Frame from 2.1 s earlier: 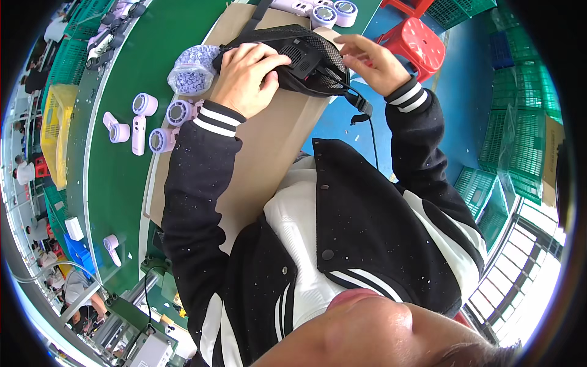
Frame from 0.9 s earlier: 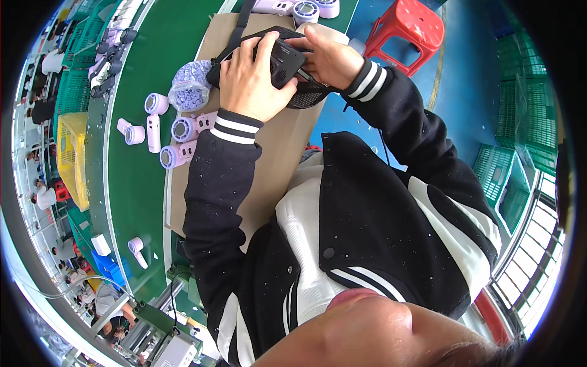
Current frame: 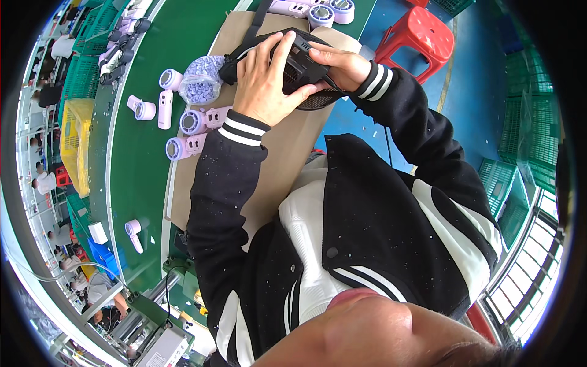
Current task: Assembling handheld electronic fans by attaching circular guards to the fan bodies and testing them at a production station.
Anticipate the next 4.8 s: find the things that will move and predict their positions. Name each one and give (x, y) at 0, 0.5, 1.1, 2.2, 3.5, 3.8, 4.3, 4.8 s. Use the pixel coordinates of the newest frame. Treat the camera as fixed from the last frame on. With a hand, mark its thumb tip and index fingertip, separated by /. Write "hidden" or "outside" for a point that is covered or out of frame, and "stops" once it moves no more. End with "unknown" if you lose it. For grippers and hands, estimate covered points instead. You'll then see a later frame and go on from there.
black vented electronic box: (305, 62) (300, 87) (297, 104) (282, 129) (301, 148) (301, 147) (306, 155) (307, 164)
left hand: (308, 83)/(296, 35) (306, 104)/(290, 54) (301, 117)/(282, 71) (288, 141)/(277, 111) (298, 144)/(295, 109) (297, 149)/(293, 115) (311, 171)/(302, 133) (321, 180)/(306, 135)
right hand: (311, 48)/(289, 47) (308, 73)/(288, 67) (304, 82)/(296, 79) (309, 107)/(296, 90) (310, 154)/(300, 118) (310, 150)/(310, 105) (314, 138)/(315, 106) (317, 138)/(313, 115)

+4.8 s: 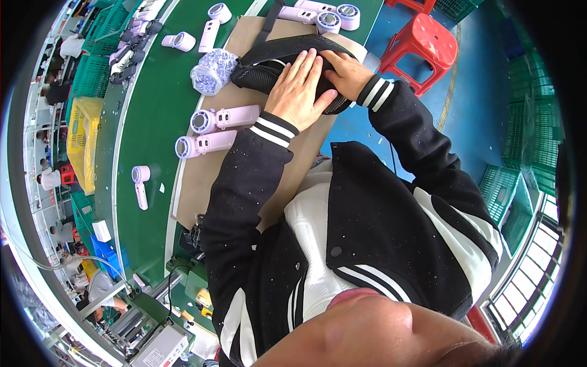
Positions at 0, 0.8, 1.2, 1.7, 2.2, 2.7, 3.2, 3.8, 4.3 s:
black mesh waist bag: (295, 69) (295, 69) (295, 69) (295, 69) (301, 71) (278, 86) (284, 89) (299, 89) (294, 120)
black vented electronic box: (321, 78) (313, 72) (310, 67) (319, 72) (319, 72) hidden hidden hidden hidden
lilac handheld fan: (179, 41) (179, 41) (179, 41) (179, 41) (179, 41) (179, 41) (179, 41) (179, 41) (194, 23)
left hand: (334, 94)/(318, 59) (300, 86)/(292, 62) (296, 80)/(288, 62) (288, 73)/(284, 61) (237, 78)/(243, 70) (236, 70)/(231, 56) (237, 87)/(235, 82) (238, 97)/(238, 94) (229, 26)/(217, 16)
right hand: (327, 69)/(322, 53) (330, 67)/(322, 48) (320, 74)/(319, 50) (349, 68)/(335, 48) (357, 59)/(342, 50) (243, 67)/(242, 62) (248, 64)/(254, 61) (359, 113)/(362, 116) (256, 18)/(252, 5)

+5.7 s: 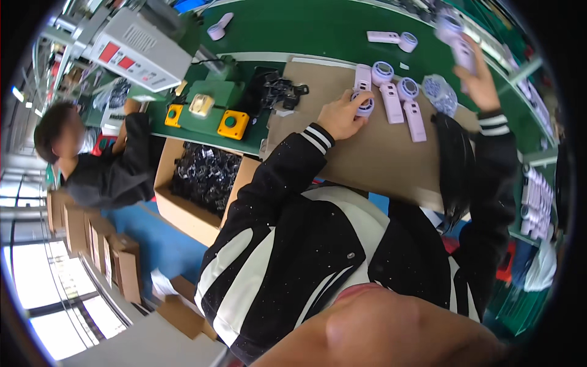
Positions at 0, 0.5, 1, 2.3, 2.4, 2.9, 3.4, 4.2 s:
plastic bag of purple buttons: (440, 95) (440, 95) (440, 95) (461, 109) stops
lilac handheld fan: (363, 92) (400, 131) stops
lilac handheld fan: (457, 44) (354, 78) (355, 94) (380, 97) stops
lilac handheld fan: (393, 39) (393, 39) (415, 43) (357, 58) (353, 62) (334, 89) (327, 112) (335, 108)
left hand: (363, 120)/(371, 102) (358, 158)/(373, 133) (399, 54)/(404, 41) (356, 67)/(366, 43) (351, 75)/(361, 50) (344, 104)/(328, 71) (336, 121)/(315, 91) (342, 120)/(324, 90)
right hand: (461, 73)/(459, 37) (353, 95)/(361, 76) (357, 116)/(363, 95) (457, 104)/(458, 93) (465, 107)/(463, 94) (474, 110)/(461, 87) (472, 106)/(463, 94) (482, 105)/(482, 100)

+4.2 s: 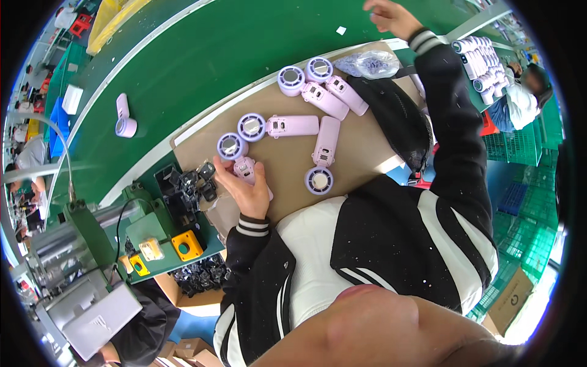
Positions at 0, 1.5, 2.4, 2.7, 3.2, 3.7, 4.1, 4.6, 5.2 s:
lilac handheld fan: (243, 166) (238, 167) (238, 167) (238, 167) (245, 156) (240, 170) (243, 164) (240, 162) (226, 169)
small black cover plate: hidden (195, 191) (247, 163) (239, 168) (227, 157) (234, 174) (242, 167) (238, 161) (209, 133)
left hand: (257, 167)/(220, 158) (197, 190)/(191, 180) (248, 176)/(245, 167) (241, 171)/(239, 163) (228, 158)/(225, 157) (229, 174)/(225, 168) (233, 171)/(230, 166) (236, 169)/(232, 160) (235, 178)/(224, 163)
right hand: (379, 25)/(376, 18) (252, 159)/(247, 155) (261, 157)/(256, 155) (261, 163)/(255, 160) (254, 154)/(253, 136) (245, 167)/(247, 166) (247, 154)/(253, 154) (248, 159)/(248, 151) (241, 168)/(231, 154)

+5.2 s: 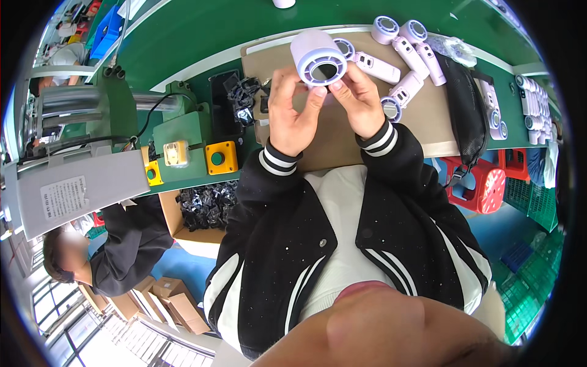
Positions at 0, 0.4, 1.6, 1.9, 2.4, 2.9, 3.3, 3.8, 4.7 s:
lilac handheld fan: (320, 75) (290, 8) outside outside outside outside hidden hidden hidden
lilac handheld fan: hidden hidden outside (315, 83) (316, 100) stops
small black cover plate: (305, 45) (294, 10) outside outside outside hidden hidden hidden hidden
small black cover plate: hidden hidden hidden hidden hidden (274, 81) (273, 81) (312, 95) (318, 95)
left hand: (323, 90)/(316, 72) (290, 11)/(291, 4) (304, 9)/outside (297, 65)/(310, 63) (268, 77)/(274, 62) (270, 86)/(270, 73) (278, 81)/(277, 73) (314, 112)/(310, 99) (314, 104)/(310, 100)
right hand: (330, 85)/(326, 68) (367, 35)/(369, 8) (450, 47)/(454, 49) (455, 44)/(458, 45) (469, 48)/(462, 40) (330, 100)/(324, 95) (325, 99)/(318, 97) (331, 94)/(330, 91) (329, 96)/(328, 94)

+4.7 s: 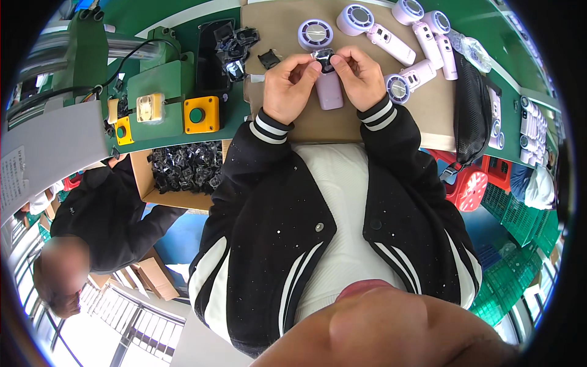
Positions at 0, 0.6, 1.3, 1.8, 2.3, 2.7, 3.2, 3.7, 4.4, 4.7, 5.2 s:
lilac handheld fan: (323, 64) (321, 61) (307, 4) (312, 8) (312, 8) (317, 14) (323, 15) (320, 21) outside outside outside
small black cover plate: (324, 61) (319, 58) (318, 16) (319, 12) (318, 12) (326, 21) hidden hidden outside outside outside
left hand: (318, 69)/(314, 64) (318, 70)/(308, 53) (307, 28)/(296, 8) (309, 26)/(300, 4) (309, 25)/(301, 4) (316, 33)/(312, 11) (323, 33)/(315, 16) (318, 39)/(314, 30) (271, 7)/outside outside outside
right hand: (335, 64)/(334, 62) (330, 60)/(331, 54) (318, 23)/(320, 6) (327, 22)/(327, 4) (327, 23)/(326, 8) (337, 30)/(333, 14) (338, 33)/(332, 16) (326, 44)/(325, 25) (436, 52)/(434, 39) (480, 47)/(479, 43) (452, 47)/(449, 39)

